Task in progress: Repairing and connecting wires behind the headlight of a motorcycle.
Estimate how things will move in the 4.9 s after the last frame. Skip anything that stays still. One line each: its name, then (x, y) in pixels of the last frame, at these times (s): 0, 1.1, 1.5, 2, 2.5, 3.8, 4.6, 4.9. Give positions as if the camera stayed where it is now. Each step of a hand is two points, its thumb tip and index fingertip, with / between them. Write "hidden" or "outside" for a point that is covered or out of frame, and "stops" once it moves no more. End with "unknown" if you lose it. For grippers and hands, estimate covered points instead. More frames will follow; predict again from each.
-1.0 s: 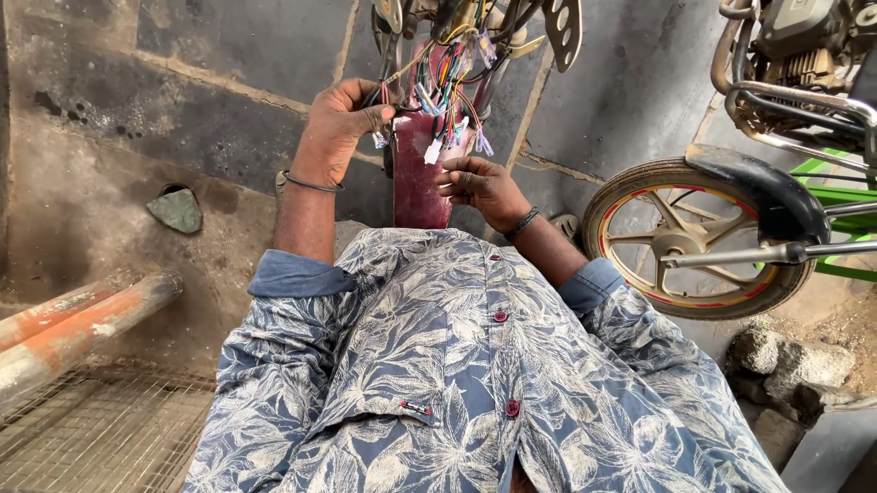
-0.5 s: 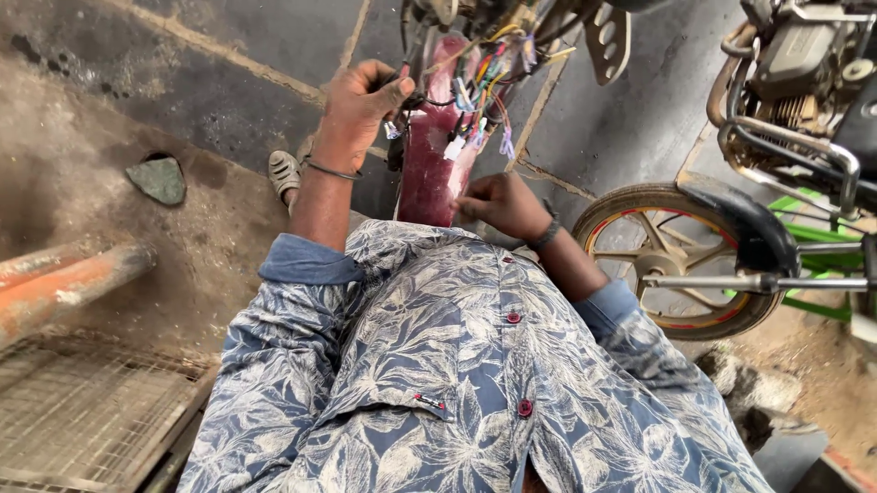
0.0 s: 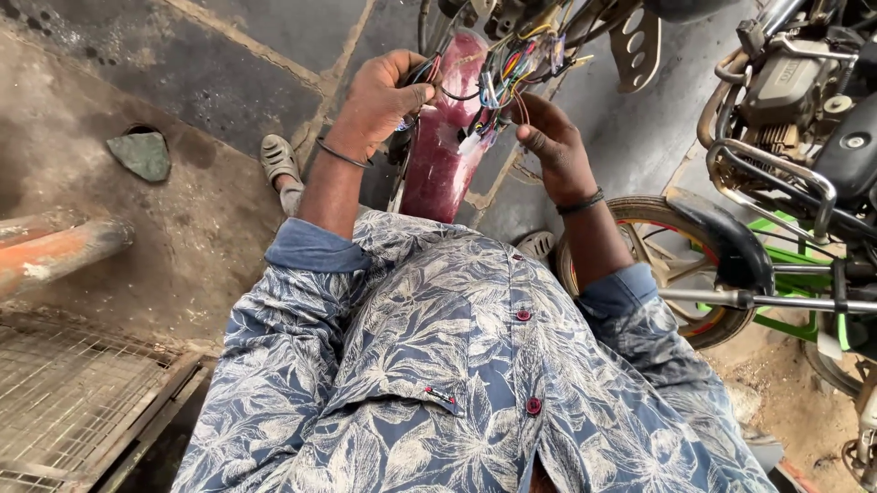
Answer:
left hand: (432, 88)/(433, 71) (448, 88)/(455, 78) (440, 81)/(450, 82) (431, 78)/(444, 90) (425, 86)/(446, 94) (417, 79)/(451, 89) (442, 99)/(452, 78) (444, 101)/(453, 78)
right hand: (526, 127)/(522, 96) (533, 132)/(519, 116) (524, 138)/(517, 114) (513, 145)/(507, 119) (506, 149)/(501, 127) (490, 134)/(476, 127) (482, 140)/(470, 127) (481, 141)/(468, 125)

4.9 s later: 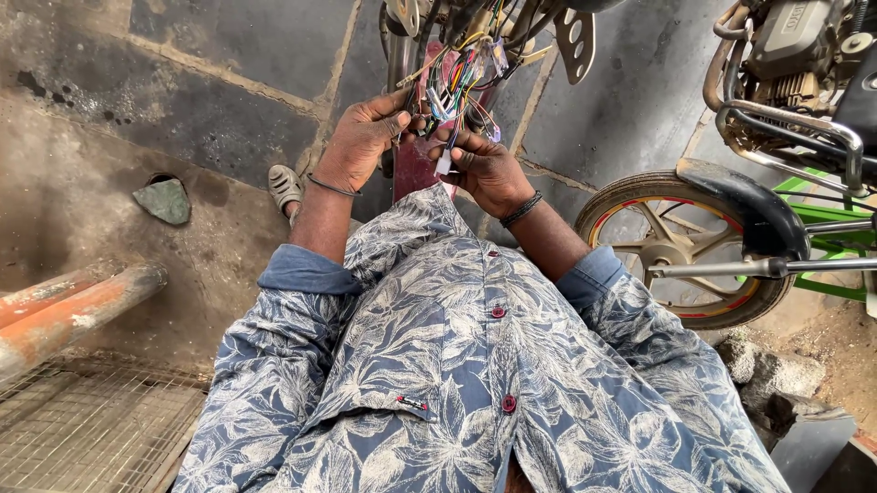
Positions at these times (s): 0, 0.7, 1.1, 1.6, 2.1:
right hand: (456, 148)/(442, 134) (456, 149)/(460, 133) (458, 148)/(464, 131) (456, 149)/(462, 133) (457, 155)/(459, 137)

